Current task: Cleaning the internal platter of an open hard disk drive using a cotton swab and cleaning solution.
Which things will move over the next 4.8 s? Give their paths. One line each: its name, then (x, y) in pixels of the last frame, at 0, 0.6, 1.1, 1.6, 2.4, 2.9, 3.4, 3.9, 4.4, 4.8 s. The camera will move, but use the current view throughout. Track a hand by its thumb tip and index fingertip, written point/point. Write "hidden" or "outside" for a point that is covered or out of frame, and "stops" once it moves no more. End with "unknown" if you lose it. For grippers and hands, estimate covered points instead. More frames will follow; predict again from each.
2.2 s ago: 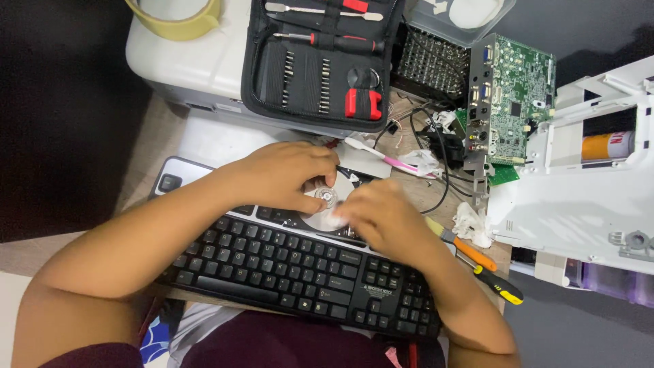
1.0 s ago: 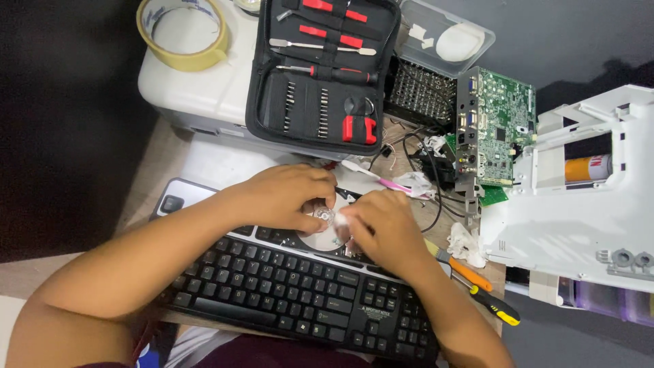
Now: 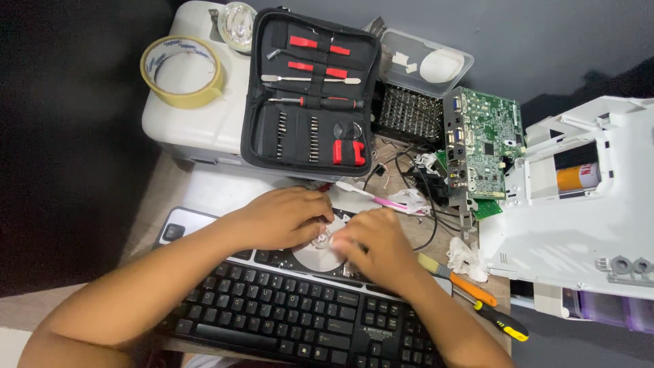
small white cotton wad: (335, 239) (321, 265) (328, 253) (336, 239) (327, 254) (320, 263) (335, 238) (333, 245) (321, 262) (347, 220)
left hand: (324, 228)/(326, 221) (322, 235)/(326, 217) (324, 237)/(322, 220) (326, 237)/(321, 220) (325, 237)/(323, 219) (323, 237)/(323, 218) (326, 237)/(323, 219) (326, 238)/(326, 215) (329, 225)/(333, 209) (324, 229)/(334, 207)
right hand: (334, 245)/(334, 242) (328, 266)/(327, 261) (326, 257)/(328, 253) (332, 247)/(335, 246) (329, 259)/(332, 257) (325, 267)/(328, 262) (334, 247)/(337, 245) (333, 250)/(334, 248) (323, 262)/(327, 258) (350, 221)/(347, 217)

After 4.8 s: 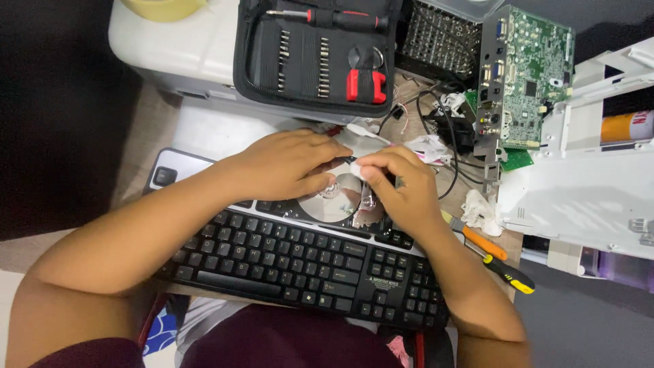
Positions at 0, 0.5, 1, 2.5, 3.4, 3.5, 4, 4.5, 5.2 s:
small white cotton wad: (357, 170) (330, 211) (324, 211) (338, 194) (340, 209) (348, 190) (351, 178) (323, 214) (336, 197)
left hand: (331, 179)/(342, 155) (330, 188)/(330, 187) (330, 188)/(328, 190) (329, 189)/(328, 191) (328, 191)/(326, 191) (328, 189)/(325, 189) (324, 195)/(324, 188) stops
right hand: (361, 171)/(357, 167) (335, 206)/(338, 206) (338, 199)/(342, 197) (341, 188)/(346, 185) (339, 205)/(346, 207) (347, 189)/(355, 190) (351, 174)/(355, 173) (326, 213)/(326, 209) (333, 195)/(342, 195)

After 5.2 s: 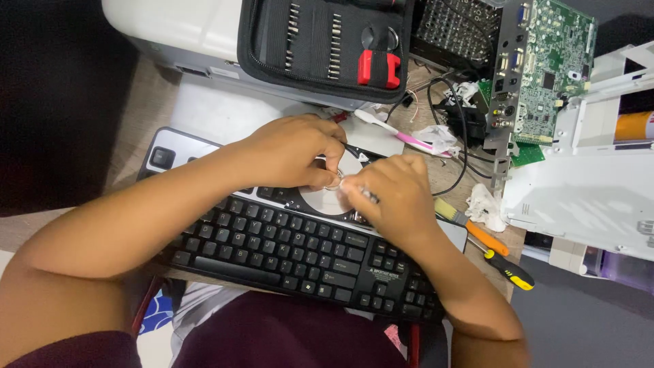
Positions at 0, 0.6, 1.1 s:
small white cotton wad: (343, 186) (346, 193) (364, 162)
right hand: (340, 184)/(349, 184) (346, 189)/(357, 192) (367, 165)/(372, 164)

